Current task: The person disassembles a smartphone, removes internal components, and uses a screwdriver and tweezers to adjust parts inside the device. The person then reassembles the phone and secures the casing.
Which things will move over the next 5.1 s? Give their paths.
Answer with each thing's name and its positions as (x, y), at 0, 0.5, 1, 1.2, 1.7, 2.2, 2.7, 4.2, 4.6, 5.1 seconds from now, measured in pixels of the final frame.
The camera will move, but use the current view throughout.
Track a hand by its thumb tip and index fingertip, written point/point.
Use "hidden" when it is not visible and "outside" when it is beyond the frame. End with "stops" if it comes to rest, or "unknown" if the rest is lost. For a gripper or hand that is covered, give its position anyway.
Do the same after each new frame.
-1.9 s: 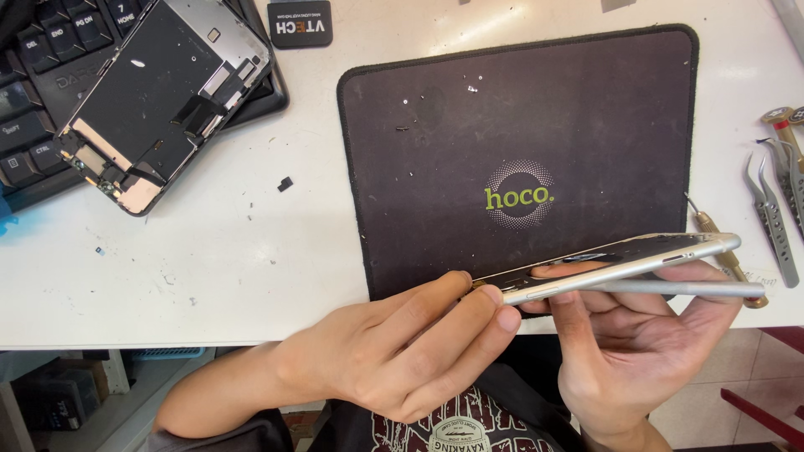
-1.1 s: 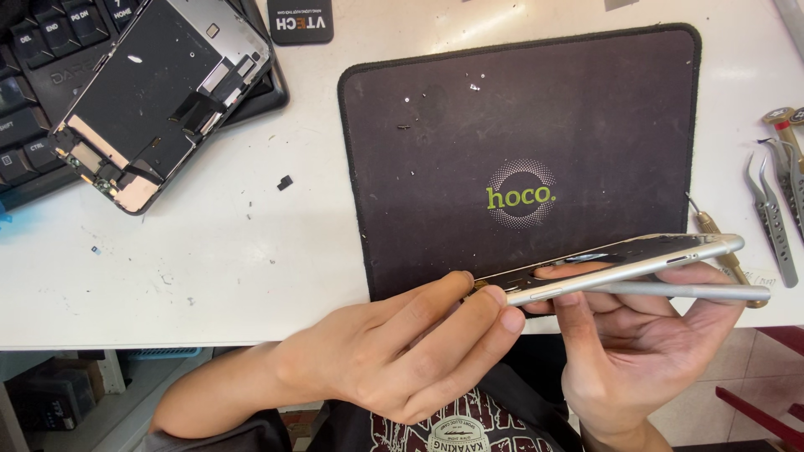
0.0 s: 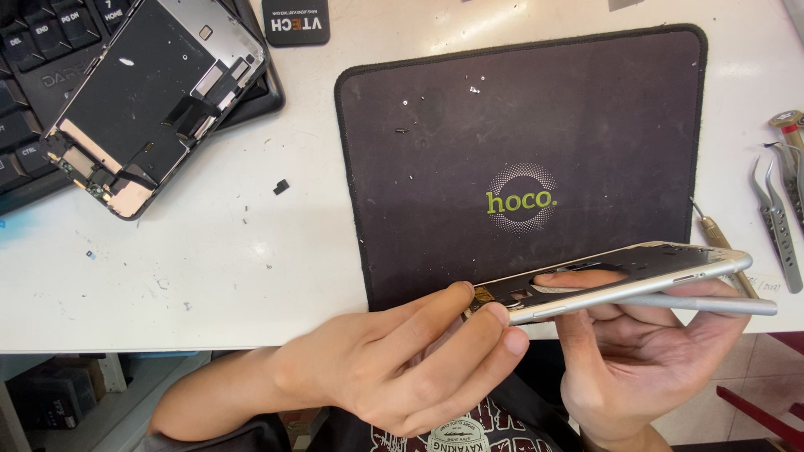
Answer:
silver smartphone body: (612, 281) (611, 281) (621, 290) (625, 298) (631, 311) (635, 307) (630, 303) (632, 295) stops
silver craft knife: (672, 301) (678, 308) (688, 330) (704, 355) (720, 387) (728, 382) (716, 376) (711, 345) (715, 344) (711, 350)
left hand: (476, 324)/(518, 327) (480, 328)/(516, 329) (470, 342)/(502, 366) (476, 346)/(502, 366) (473, 349)/(502, 373) (476, 350)/(505, 369) (473, 347)/(502, 367) (479, 343)/(510, 370) (482, 346)/(514, 372) (484, 352)/(519, 371)
right hand: (577, 290)/(679, 264) (574, 292)/(679, 264) (570, 294)/(665, 276) (575, 291)/(670, 276) (575, 298)/(681, 276) (576, 294)/(689, 268) (576, 293)/(677, 274) (573, 288)/(665, 275) stops

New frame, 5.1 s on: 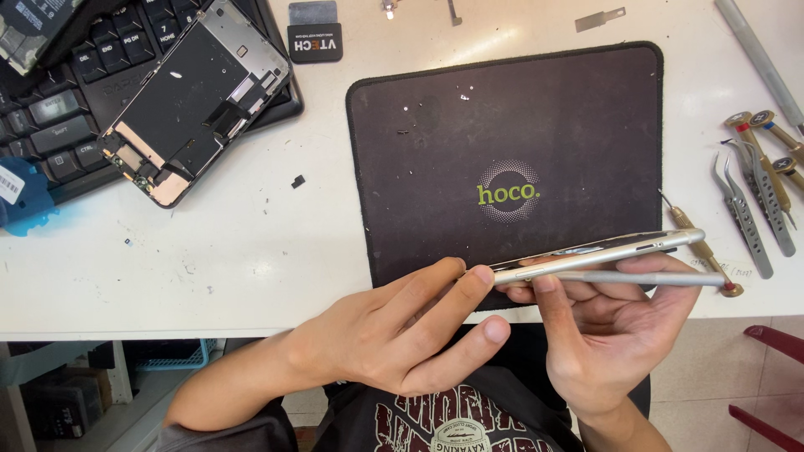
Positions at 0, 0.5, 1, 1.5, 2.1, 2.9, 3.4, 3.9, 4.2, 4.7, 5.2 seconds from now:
silver smartphone body: (584, 256) (586, 258) (582, 258) (582, 263) (602, 269) (584, 269) (582, 260) (572, 245) (572, 248) (573, 253) (568, 266)
silver craft knife: (626, 277) (632, 279) (623, 276) outside outside outside stops
brass screwdriver with black band: (794, 177) (794, 177) (794, 177) (794, 177) (794, 177) (743, 241) (696, 301) (574, 270) (562, 277) (554, 283) (524, 272)
left hand: (471, 319)/(493, 316) (472, 317)/(488, 315) (465, 313)/(486, 317) (475, 317)/(496, 314) (480, 300)/(514, 282) (464, 297)/(496, 295) (461, 290)/(493, 275) (453, 292)/(482, 261) (465, 300)/(487, 266) (478, 308)/(493, 274) (470, 312)/(493, 293)
right hand: (554, 273)/(624, 254) (558, 272)/(630, 257) (553, 272)/(636, 240) (748, 302)/outside outside unknown

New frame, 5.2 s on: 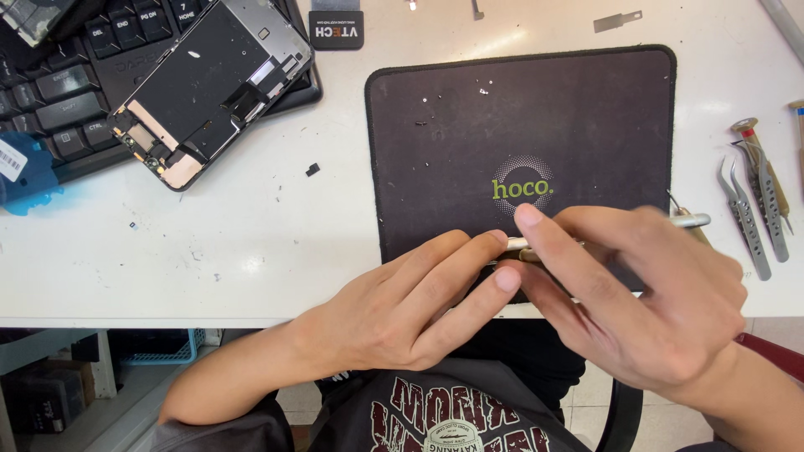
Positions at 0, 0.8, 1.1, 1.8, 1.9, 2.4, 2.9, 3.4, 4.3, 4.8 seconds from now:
silver smartphone body: (584, 237) (592, 247) (588, 243) (585, 243) (582, 243) (594, 248) (596, 249) (602, 254) (597, 252) (596, 257)
brass screwdriver with black band: (530, 255) (522, 248) (518, 256) (515, 249) (519, 247) (523, 245) (529, 243) (518, 251) stops
left hand: (482, 288)/(514, 260) (472, 288)/(509, 264) (472, 288)/(504, 261) (476, 285)/(501, 257) (476, 287)/(501, 257) (473, 284)/(496, 257) (473, 287)/(506, 258) (474, 282)/(519, 262) (474, 281)/(476, 252) (474, 282)/(472, 254)
right hand: (522, 256)/(530, 208) (505, 255)/(505, 209) (505, 261)/(505, 212) (515, 249)/(503, 215) (518, 254)/(502, 215) (511, 257)/(506, 215) (523, 258)/(521, 211) (522, 265)/(514, 224) (510, 269)/(518, 227) (507, 272)/(516, 228)

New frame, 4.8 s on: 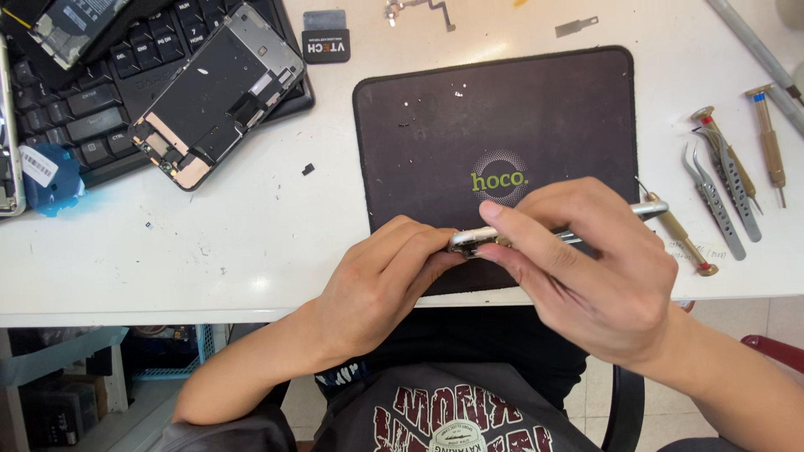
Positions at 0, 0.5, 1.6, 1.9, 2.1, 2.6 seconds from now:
silver smartphone body: (563, 232) (558, 233) (561, 233) (561, 233) (560, 236) (542, 234)
brass screwdriver with black band: (504, 241) (531, 235) (503, 252) (525, 248) (501, 256) (542, 260)
right hand: (484, 248)/(484, 202) (489, 254)/(477, 214) (494, 250)/(494, 214) (495, 257)/(487, 237) (505, 258)/(497, 233) (522, 261)/(549, 228)

